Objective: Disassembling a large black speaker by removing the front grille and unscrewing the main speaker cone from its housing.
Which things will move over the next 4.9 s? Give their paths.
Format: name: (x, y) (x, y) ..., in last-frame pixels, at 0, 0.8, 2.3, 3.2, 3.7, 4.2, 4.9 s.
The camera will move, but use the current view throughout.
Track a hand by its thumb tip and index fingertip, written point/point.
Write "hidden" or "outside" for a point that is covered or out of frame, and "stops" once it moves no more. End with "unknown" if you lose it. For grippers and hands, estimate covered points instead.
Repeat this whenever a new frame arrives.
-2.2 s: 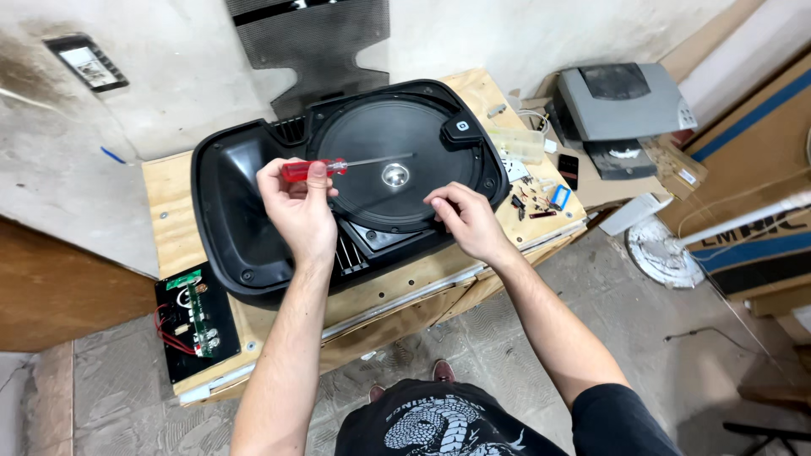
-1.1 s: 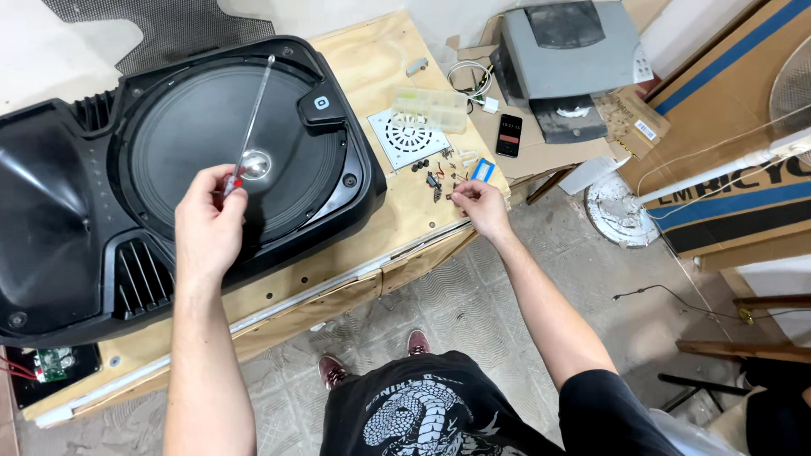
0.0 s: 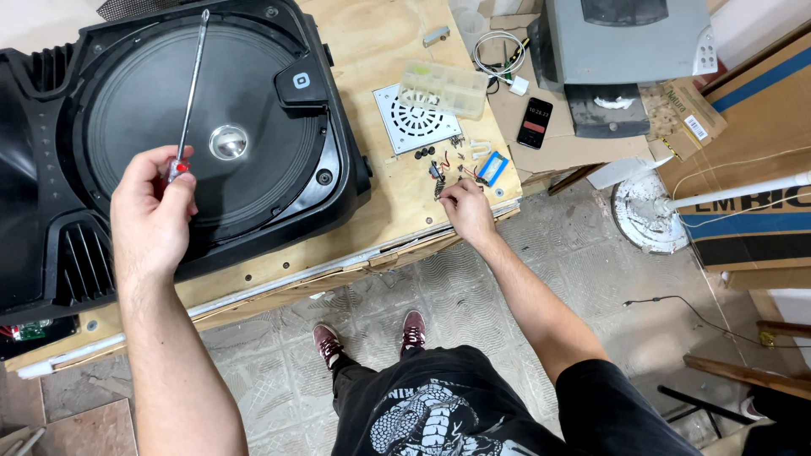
red-handled screwdriver: (186, 123) (188, 124) (215, 121) outside outside outside (243, 5)
left hand: (186, 178)/(188, 149) (185, 178)/(189, 150) (198, 164)/(184, 140) outside outside outside outside
right hand: (443, 201)/(442, 197) (436, 204)/(445, 202) (363, 125)/(357, 107) (300, 78)/(290, 77) (305, 79)/(289, 78) (303, 84)/(287, 84) (304, 91)/(294, 92)

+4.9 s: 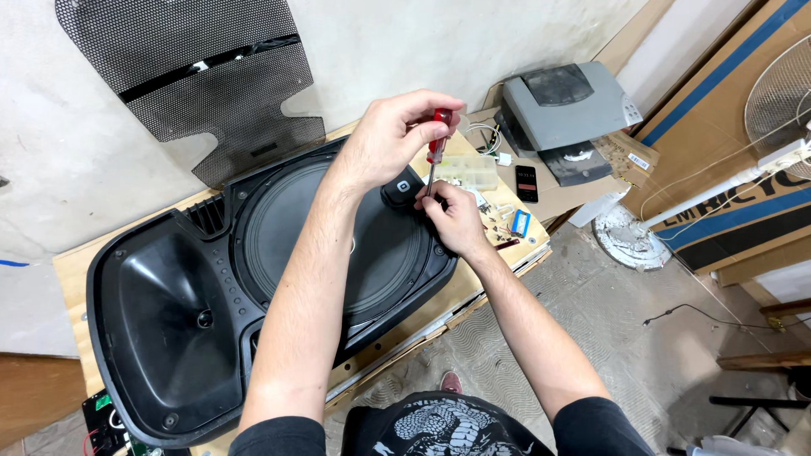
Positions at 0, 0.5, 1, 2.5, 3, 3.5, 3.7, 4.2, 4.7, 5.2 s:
left hand: (441, 126)/(459, 106) (452, 128)/(449, 105) (451, 119)/(464, 100) (422, 175)/(428, 166) (425, 181)/(428, 173) (427, 178)/(425, 175) (424, 177)/(426, 175) (430, 175)/(424, 181) (427, 177)/(419, 189) (428, 179)/(418, 189)
right hand: (425, 199)/(417, 201) (423, 200)/(418, 200) (416, 196)/(411, 189) (429, 117)/(414, 139) (441, 103)/(420, 143) (443, 110)/(417, 143) (435, 123)/(417, 128) (450, 112)/(427, 131) (441, 124)/(431, 126) (444, 125)/(435, 127)

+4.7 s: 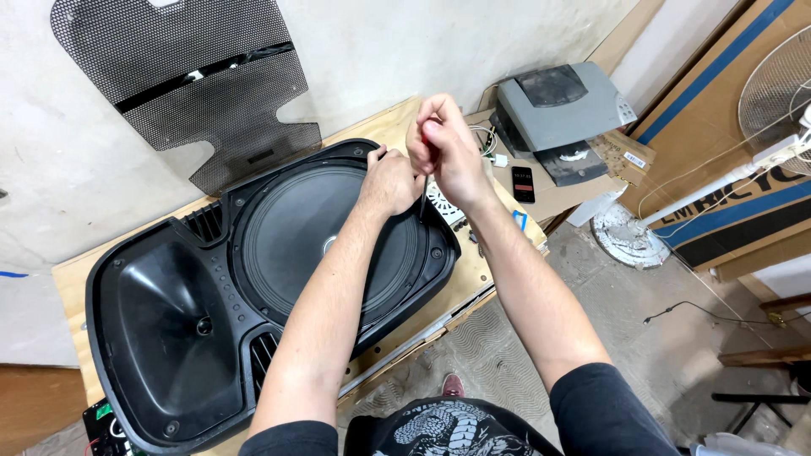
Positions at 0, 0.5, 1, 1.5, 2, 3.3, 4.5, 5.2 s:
right hand: (429, 121)/(420, 123) (433, 122)/(425, 124) (433, 127)/(421, 141) (435, 126)/(415, 129) (435, 118)/(424, 113) (427, 114)/(413, 137) (438, 123)/(417, 142) (422, 121)/(412, 113)

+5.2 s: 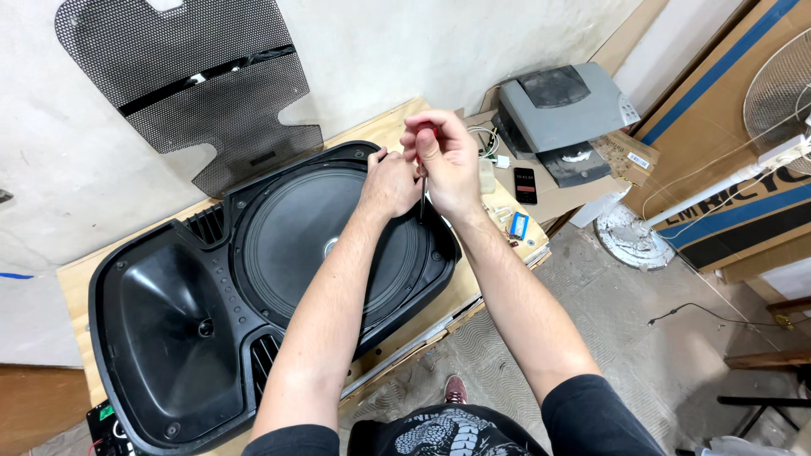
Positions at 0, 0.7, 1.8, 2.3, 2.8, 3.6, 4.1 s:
left hand: (422, 179)/(415, 188) (423, 176)/(414, 185) (421, 181)/(417, 188) (422, 181)/(417, 189) (420, 183)/(420, 176) (426, 115)/(444, 93) (445, 129)/(451, 101)
right hand: (425, 124)/(414, 115) (427, 120)/(405, 118) (443, 113)/(406, 98) (436, 116)/(417, 111) (431, 129)/(417, 119) (417, 187)/(408, 181) (418, 193)/(412, 186)

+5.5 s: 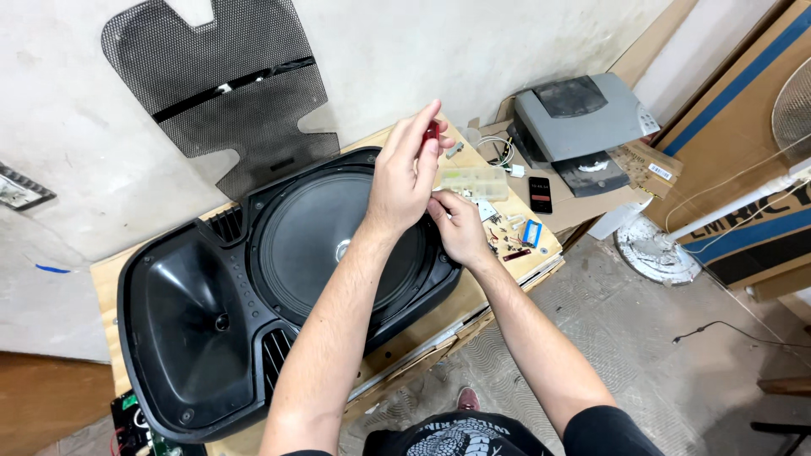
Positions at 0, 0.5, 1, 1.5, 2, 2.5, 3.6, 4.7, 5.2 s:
red-handled screwdriver: (430, 152) (432, 162) (429, 157) (427, 160) (414, 164) (408, 167) hidden (419, 174) (419, 174)
left hand: (431, 140)/(440, 101) (427, 137)/(437, 107) (443, 141)/(437, 103) (454, 147)/(441, 106) (420, 133)/(420, 96) (412, 130)/(409, 95) (428, 171)/(431, 157) (424, 179)/(423, 168) (425, 177)/(425, 166)
right hand: (426, 200)/(421, 206) (428, 206)/(422, 209) (429, 211)/(423, 210) (428, 214)/(424, 210) (434, 223)/(425, 210) (431, 230)/(432, 220) (471, 214)/(472, 208) (496, 272)/(499, 272) (497, 277)/(501, 272)

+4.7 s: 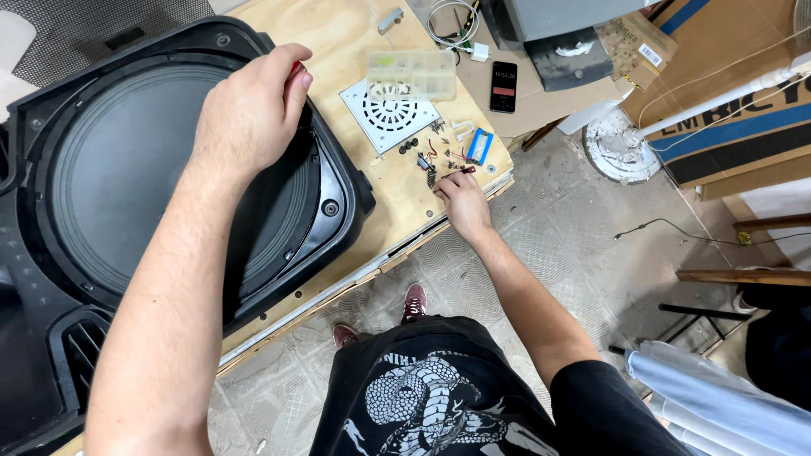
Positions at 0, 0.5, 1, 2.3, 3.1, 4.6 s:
red-handled screwdriver: (295, 71) (293, 72) (295, 74) (185, 79) outside outside
left hand: (301, 81)/(303, 61) (302, 78)/(305, 58) (305, 84)/(305, 64) (207, 49)/outside (249, 64)/(250, 50) (124, 25)/(131, 8)
right hand: (434, 194)/(437, 193) (433, 201)/(439, 195) (433, 201)/(436, 198) (206, 67)/(221, 35) outside outside

